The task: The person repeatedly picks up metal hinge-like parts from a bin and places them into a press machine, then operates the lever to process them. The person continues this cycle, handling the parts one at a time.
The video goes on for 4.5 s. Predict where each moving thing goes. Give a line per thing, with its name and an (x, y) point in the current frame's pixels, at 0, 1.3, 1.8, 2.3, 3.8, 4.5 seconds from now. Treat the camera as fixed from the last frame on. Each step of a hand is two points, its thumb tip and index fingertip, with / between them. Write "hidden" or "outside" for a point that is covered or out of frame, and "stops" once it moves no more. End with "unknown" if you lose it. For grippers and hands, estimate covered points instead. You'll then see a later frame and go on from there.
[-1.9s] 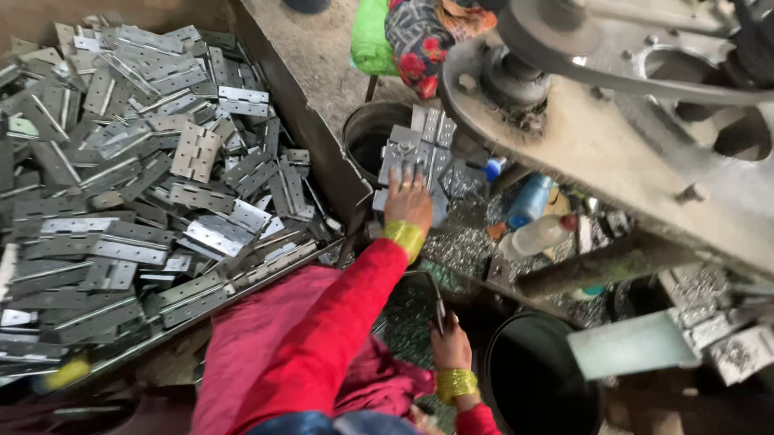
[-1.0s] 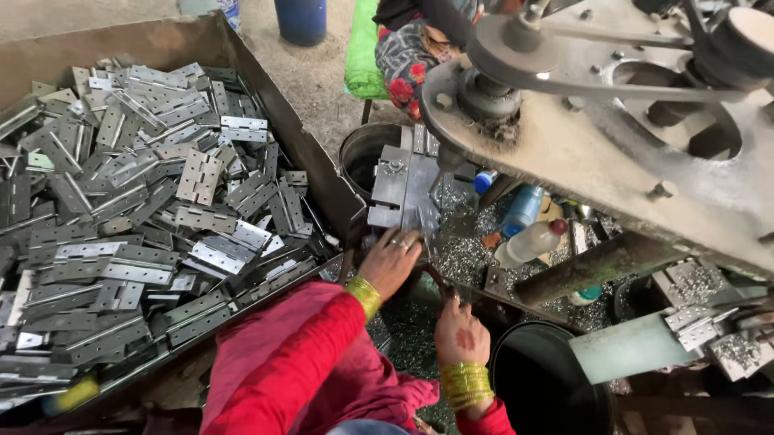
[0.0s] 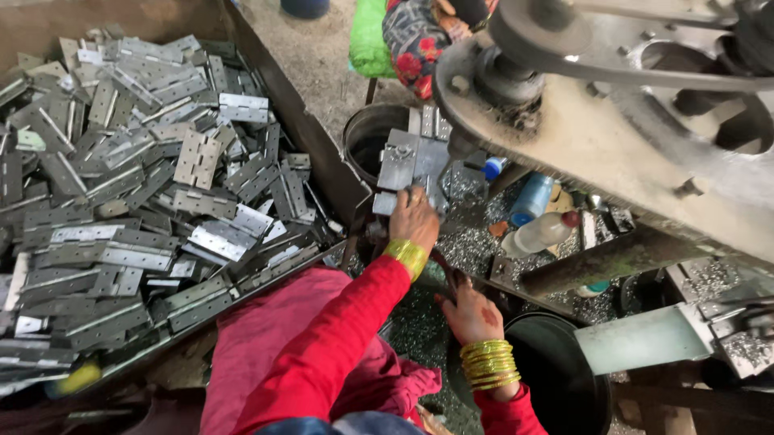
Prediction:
bent metal lever handle: (443, 266) (444, 283) (444, 267) (442, 271) (428, 238) (434, 245)
steel hinge: (422, 193) (420, 172) (422, 169) (419, 164) hidden hidden
left hand: (434, 215)/(424, 209) (426, 207)/(421, 202) (426, 201)/(418, 193) (425, 204)/(421, 198) (296, 197)/(295, 200) (401, 219)/(409, 213)
right hand: (439, 302)/(460, 281) (441, 312)/(458, 310) (446, 308)/(458, 298) (442, 310)/(464, 293) (450, 245)/(459, 249) (441, 270)/(451, 268)

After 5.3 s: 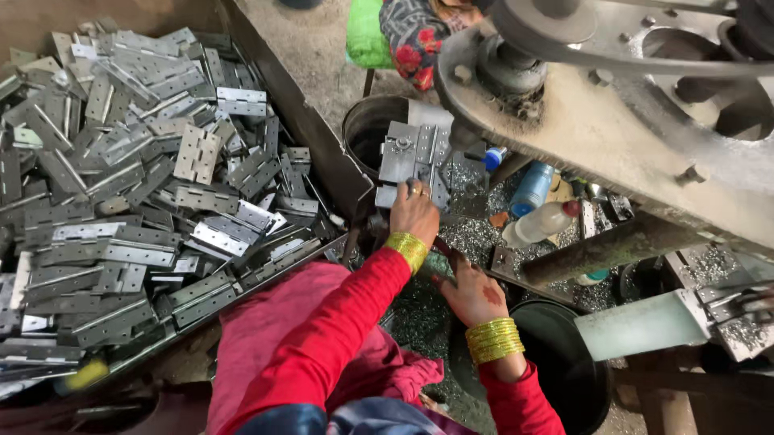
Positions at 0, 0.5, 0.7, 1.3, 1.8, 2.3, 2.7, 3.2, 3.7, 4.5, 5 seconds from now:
bent metal lever handle: (443, 249) (441, 288) (443, 267) (442, 276) (441, 287) (446, 256) (446, 252) (443, 281) (442, 285) (447, 271) (447, 255)
steel hinge: (428, 163) (428, 161) (428, 154) (426, 157) (427, 147) hidden hidden hidden hidden hidden hidden
steel hinge: hidden hidden hidden hidden hidden (426, 216) (431, 186) (428, 178) (426, 171) (426, 150) hidden
left hand: (429, 214)/(422, 211) (427, 210)/(420, 204) (427, 211)/(420, 206) (427, 185)/(423, 176) (434, 177)/(431, 163) (429, 234)/(436, 223) (438, 201)/(435, 201) (435, 201)/(425, 197) (432, 195)/(425, 180) (435, 177)/(425, 168) (385, 259)/(397, 245)
right hand: (438, 281)/(454, 261) (445, 306)/(462, 293) (442, 308)/(452, 303) (441, 305)/(454, 300) (446, 311)/(454, 304) (457, 287)/(464, 286) (447, 288)/(463, 274) (446, 300)/(463, 290) (449, 306)/(461, 299) (445, 309)/(459, 305) (456, 298)/(480, 289)

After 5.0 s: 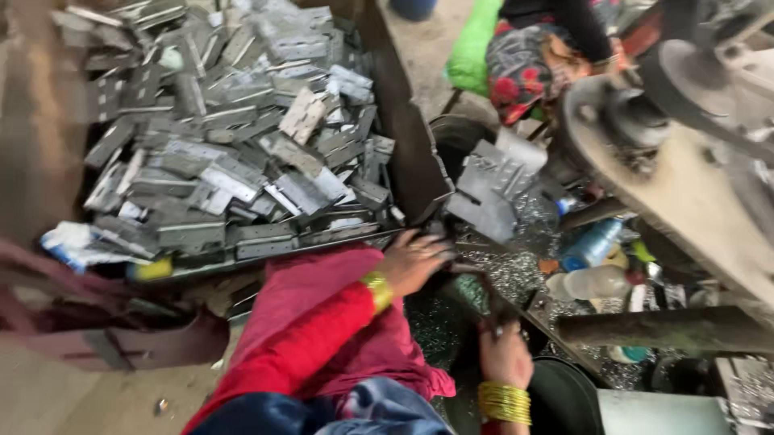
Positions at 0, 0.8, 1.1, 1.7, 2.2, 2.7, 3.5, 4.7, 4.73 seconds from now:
bent metal lever handle: (484, 283) (483, 264) (483, 264) (483, 264) (492, 258) (482, 282) (465, 308) (473, 289) (472, 297)
clear plastic bottle with red cap: (593, 284) (585, 281) (569, 272) (591, 283) (606, 287) stops
steel hinge: hidden hidden hidden hidden (320, 171) (495, 214) (505, 191) (505, 175) (505, 176)
left hand: (429, 265)/(445, 256) (303, 196)/(305, 174) (301, 195)/(304, 178) (295, 206)/(302, 183) (312, 172)/(319, 168) (488, 214)/(489, 193) (482, 232)/(478, 221) (494, 205)/(492, 196) (495, 205)/(493, 195)
right hand: (481, 326)/(506, 327) (590, 271)/(608, 264) (599, 258)/(606, 257) (611, 265)/(622, 260) (524, 290)/(522, 278) (493, 320)/(496, 306) (465, 329)/(482, 322) (465, 330)/(479, 336) (465, 331)/(480, 336)

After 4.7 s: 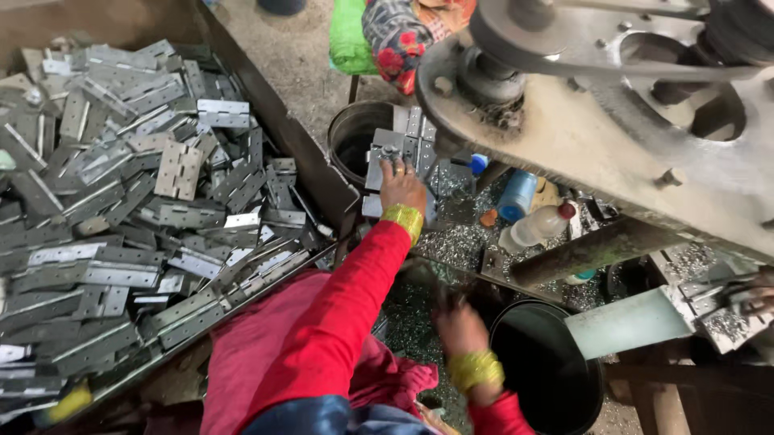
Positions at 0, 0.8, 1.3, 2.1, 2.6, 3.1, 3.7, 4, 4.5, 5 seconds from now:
bent metal lever handle: (433, 275) (438, 262) (432, 253) (434, 285) (433, 279) (435, 281) (441, 223) (444, 226) (445, 229) (447, 262)
steel hinge: (412, 157) (417, 120) (417, 120) (417, 120) (417, 120) (417, 120) hidden hidden hidden hidden
steel hinge: hidden (447, 193) (414, 199) (409, 177) (407, 164) (409, 156) hidden hidden hidden hidden
steel hinge: hidden hidden hidden hidden hidden hidden hidden (241, 213) (288, 224) (421, 201)
left hand: (417, 185)/(413, 175) (439, 209)/(446, 195) (416, 228)/(410, 225) (418, 203)/(413, 198) (416, 198)/(411, 191) (415, 198)/(412, 178) (229, 233)/(219, 216) (247, 212)/(240, 207) (272, 216)/(268, 208) (438, 237)/(437, 228)
right hand: (435, 313)/(451, 311) (452, 291)/(457, 278) (435, 301)/(453, 281) (434, 310)/(449, 303) (435, 318)/(444, 304) (436, 310)/(448, 304) (471, 229)/(480, 236) (475, 227)/(483, 228) (472, 244)/(477, 234) (453, 275)/(464, 263)

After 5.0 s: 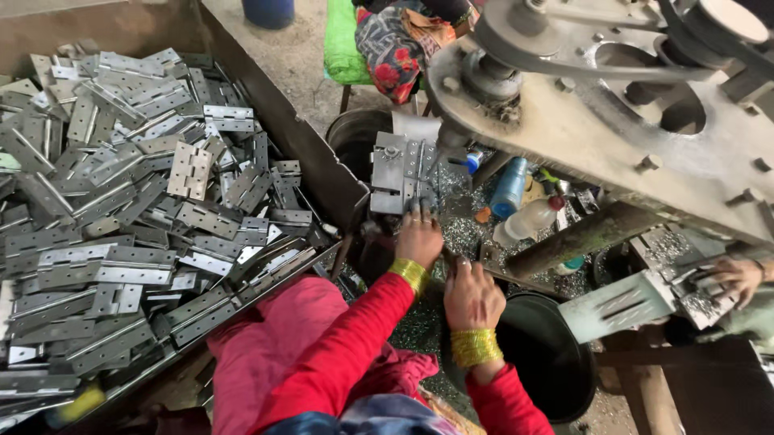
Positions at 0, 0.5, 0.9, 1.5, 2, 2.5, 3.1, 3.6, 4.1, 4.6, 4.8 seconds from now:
bent metal lever handle: (446, 256) (438, 253) (436, 265) (433, 288) (434, 287) (439, 260) (438, 249) (437, 272) (437, 267) (433, 280) (437, 279)
steel hinge: (420, 199) (414, 173) (413, 161) (412, 167) (408, 155) hidden hidden hidden hidden hidden hidden
steel hinge: hidden hidden hidden hidden hidden (434, 229) (418, 194) (416, 181) (414, 165) stops
left hand: (437, 232)/(435, 224) (419, 211)/(413, 214) (420, 211)/(416, 213) (418, 196)/(411, 190) (419, 183)/(413, 168) (433, 233)/(441, 221) (420, 225)/(412, 226) (418, 210)/(414, 211) (417, 199)/(412, 201) (419, 193)/(411, 189) (423, 184)/(417, 179)
right hand: (454, 266)/(464, 254) (452, 288)/(457, 277) (442, 304)/(457, 300) (438, 306)/(446, 303) (440, 309)/(453, 302) (456, 285)/(460, 270) (451, 278)/(455, 276) (438, 306)/(453, 304) (434, 306)/(447, 306) (440, 313)/(455, 314) (438, 304)/(450, 298)

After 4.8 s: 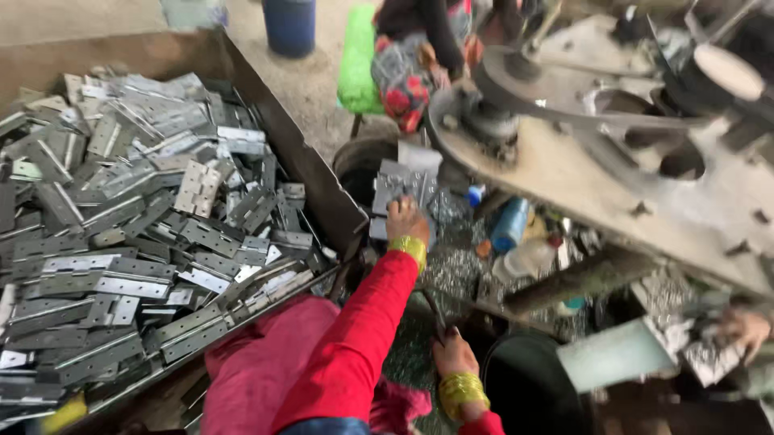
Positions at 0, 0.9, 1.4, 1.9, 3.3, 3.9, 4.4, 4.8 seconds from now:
bent metal lever handle: (434, 311) (438, 266) (426, 261) (444, 271) (430, 316) (431, 312) (432, 303) (434, 290)
steel hinge: hidden hidden (211, 223) (267, 227) (416, 212) (412, 204) (411, 188) hidden
left hand: (425, 214)/(419, 209) (323, 295)/(327, 285) (227, 233)/(226, 233) (266, 239)/(270, 235) (422, 233)/(413, 218) (418, 228)/(413, 217) (417, 219)/(414, 203) (432, 247)/(442, 235)
right hand: (434, 337)/(447, 331) (450, 311)/(466, 289) (362, 398)/(317, 372) (466, 308)/(478, 300) (433, 339)/(448, 339) (430, 342)/(444, 339) (435, 342)/(446, 342) (450, 318)/(454, 309)

